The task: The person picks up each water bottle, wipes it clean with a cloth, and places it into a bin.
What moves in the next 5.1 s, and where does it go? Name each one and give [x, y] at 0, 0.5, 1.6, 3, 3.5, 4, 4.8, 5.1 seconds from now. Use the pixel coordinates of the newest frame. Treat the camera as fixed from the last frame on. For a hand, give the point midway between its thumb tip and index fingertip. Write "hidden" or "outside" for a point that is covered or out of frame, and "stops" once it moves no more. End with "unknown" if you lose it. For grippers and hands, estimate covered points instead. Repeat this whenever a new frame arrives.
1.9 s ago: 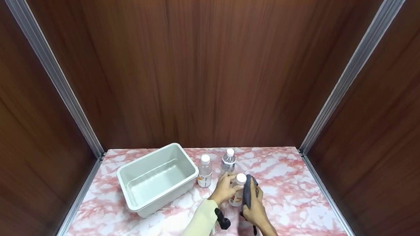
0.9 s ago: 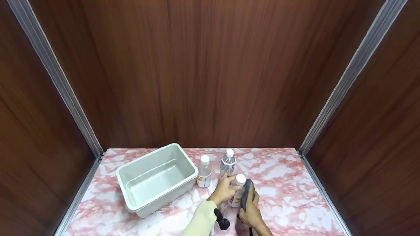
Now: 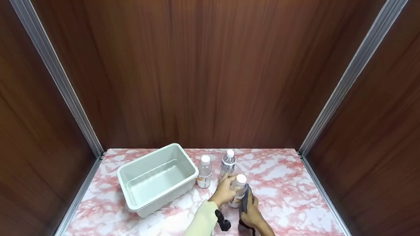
dark grey cloth: [245, 201] [245, 206] [253, 196] [249, 191] [247, 193] [247, 194] [245, 200] [244, 204]
right hand: [249, 196] [247, 199] [258, 194] [253, 189] [251, 191] [251, 193] [250, 199] [249, 202]

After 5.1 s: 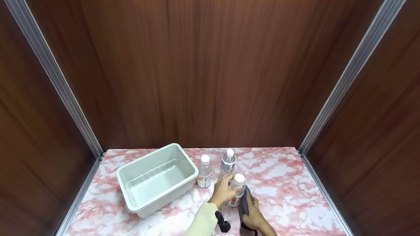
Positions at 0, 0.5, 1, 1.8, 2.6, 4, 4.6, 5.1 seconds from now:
clear bottle with orange label: [236, 191] [236, 191] [234, 191] [223, 199] [201, 195] [144, 176] [139, 179] [136, 180]
dark grey cloth: [244, 203] [244, 208] [247, 204] [251, 198] [249, 200] [253, 200] stops
left hand: [243, 179] [243, 179] [240, 179] [229, 186] [205, 183] [142, 166] [138, 168] [135, 169]
right hand: [249, 201] [248, 204] [252, 199] [254, 195] [251, 185] [196, 180] [192, 183] [193, 185]

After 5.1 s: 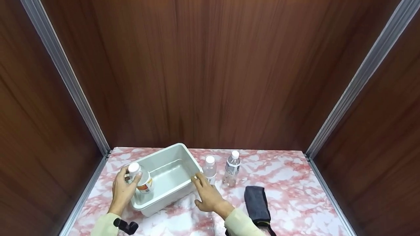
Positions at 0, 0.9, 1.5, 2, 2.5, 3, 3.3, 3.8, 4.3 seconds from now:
left hand: [140, 167] [144, 169] [144, 170] [142, 169] [143, 168] [153, 157] [176, 155] [216, 160] [233, 158]
right hand: [197, 186] [198, 187] [199, 187] [199, 188] [199, 188] [198, 182] [206, 175] [234, 180] [252, 189]

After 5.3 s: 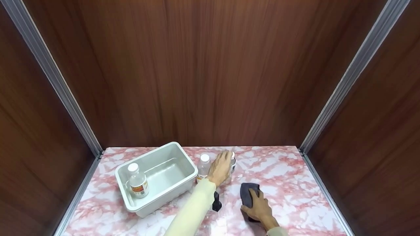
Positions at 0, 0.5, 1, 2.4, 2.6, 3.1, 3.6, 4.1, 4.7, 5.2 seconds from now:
clear bottle with dark label: [230, 167] [232, 170] [233, 174] [230, 182] stops
dark grey cloth: [249, 197] [250, 196] [256, 186] [242, 180] [242, 181] [241, 182] [240, 182] [239, 183] [240, 184] [239, 186]
left hand: [234, 157] [237, 161] [238, 164] [237, 171] stops
right hand: [250, 195] [255, 193] [262, 182] [244, 175] [241, 178] [243, 179] [243, 180] [243, 182] [242, 183] [242, 185]

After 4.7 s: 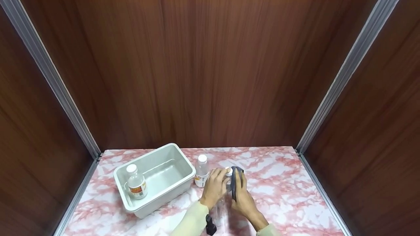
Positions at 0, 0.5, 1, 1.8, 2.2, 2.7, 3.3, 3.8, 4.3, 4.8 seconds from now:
dark grey cloth: [236, 183] [235, 185] [234, 187] [233, 191] [232, 192] [233, 195] [232, 197] [231, 200] [231, 203] [233, 204]
right hand: [239, 183] [239, 185] [239, 187] [238, 190] [238, 192] [237, 194] [237, 195] [236, 198] stops

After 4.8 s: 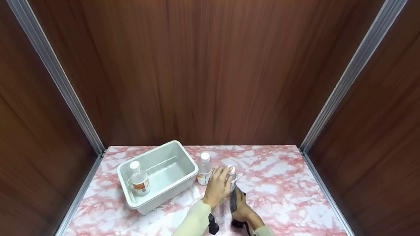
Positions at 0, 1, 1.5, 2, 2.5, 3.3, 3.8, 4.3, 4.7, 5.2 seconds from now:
dark grey cloth: [235, 202] [250, 179] [245, 177] [242, 179] [242, 180] [242, 182] [242, 183] [242, 185] [241, 188] [241, 193]
right hand: [238, 197] [255, 175] [250, 173] [246, 176] [245, 178] [245, 178] [245, 179] [245, 180] [244, 183] [242, 187]

